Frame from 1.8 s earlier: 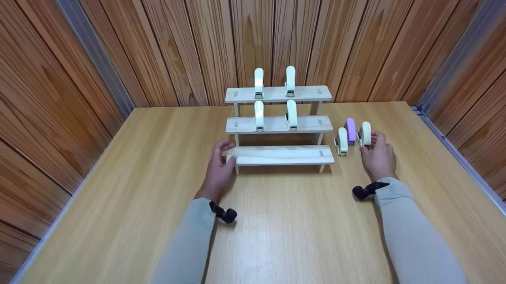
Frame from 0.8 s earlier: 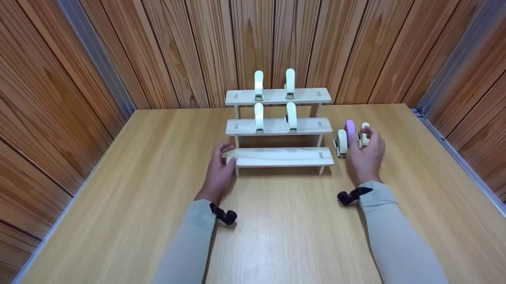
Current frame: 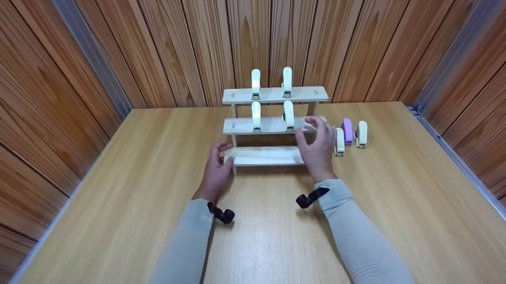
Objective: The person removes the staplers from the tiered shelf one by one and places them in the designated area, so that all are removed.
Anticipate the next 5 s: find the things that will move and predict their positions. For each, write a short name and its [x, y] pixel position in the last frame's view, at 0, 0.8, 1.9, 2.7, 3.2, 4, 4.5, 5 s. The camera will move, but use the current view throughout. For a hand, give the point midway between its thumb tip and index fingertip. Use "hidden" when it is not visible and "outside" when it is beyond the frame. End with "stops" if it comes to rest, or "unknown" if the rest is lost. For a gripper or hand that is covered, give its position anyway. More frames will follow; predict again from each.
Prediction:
cream stapler: [289, 115] [287, 115] [309, 116] [347, 118] [365, 119] [377, 126] [376, 132] [377, 134]
right hand: [306, 124] [290, 124] [313, 126] [352, 127] [370, 126] [383, 133] [381, 137] [381, 140]

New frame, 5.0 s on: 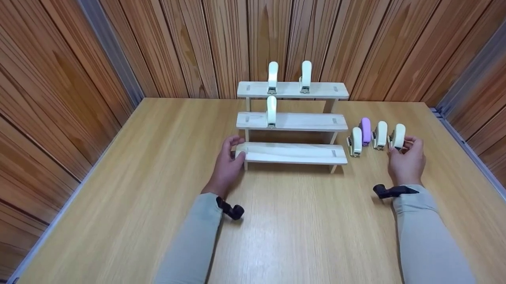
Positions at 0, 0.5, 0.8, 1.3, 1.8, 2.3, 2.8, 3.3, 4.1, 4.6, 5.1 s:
right hand: [401, 142] [403, 143] [402, 143] [402, 128] [359, 116] [332, 116] [310, 119] [292, 121] [274, 121] stops

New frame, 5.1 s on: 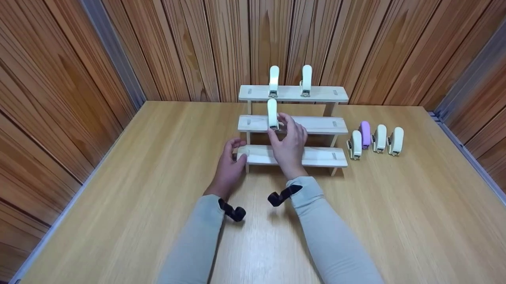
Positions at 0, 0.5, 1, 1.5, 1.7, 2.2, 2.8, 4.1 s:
cream stapler: [273, 114] [276, 113] [299, 113] [325, 115] [337, 116] [362, 124] [375, 137] [373, 151]
right hand: [277, 122] [281, 121] [305, 122] [331, 124] [343, 125] [369, 133] [381, 143] [381, 156]

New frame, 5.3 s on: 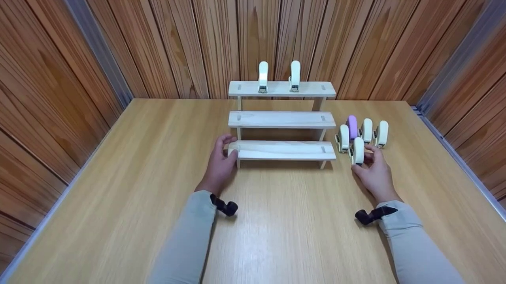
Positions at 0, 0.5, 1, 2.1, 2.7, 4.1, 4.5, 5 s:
right hand: [364, 156] [363, 154] [367, 143] [337, 123] [318, 124] [302, 93] [300, 84] [295, 84]

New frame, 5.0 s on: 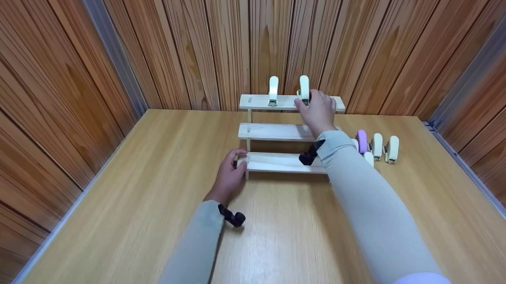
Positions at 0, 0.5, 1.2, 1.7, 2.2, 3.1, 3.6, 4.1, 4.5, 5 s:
cream stapler: [304, 90] [306, 91] [314, 98] [322, 106] [337, 118] [347, 155] [368, 155] [387, 158] [389, 163] [384, 168]
right hand: [304, 98] [307, 99] [315, 107] [324, 116] [339, 129] [359, 160] [380, 162] [398, 165] [399, 168] [392, 177]

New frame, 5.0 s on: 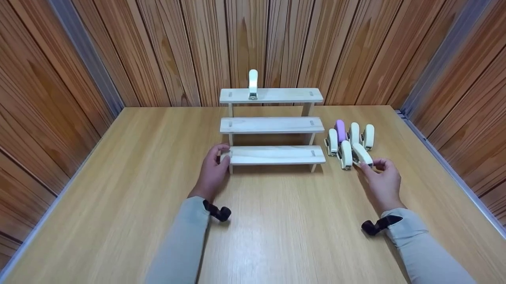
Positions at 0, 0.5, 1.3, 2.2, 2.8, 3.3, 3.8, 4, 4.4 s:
right hand: [369, 163] [366, 168] [364, 166] [364, 121] [330, 93] [296, 91] [268, 91] [261, 90] [252, 89]

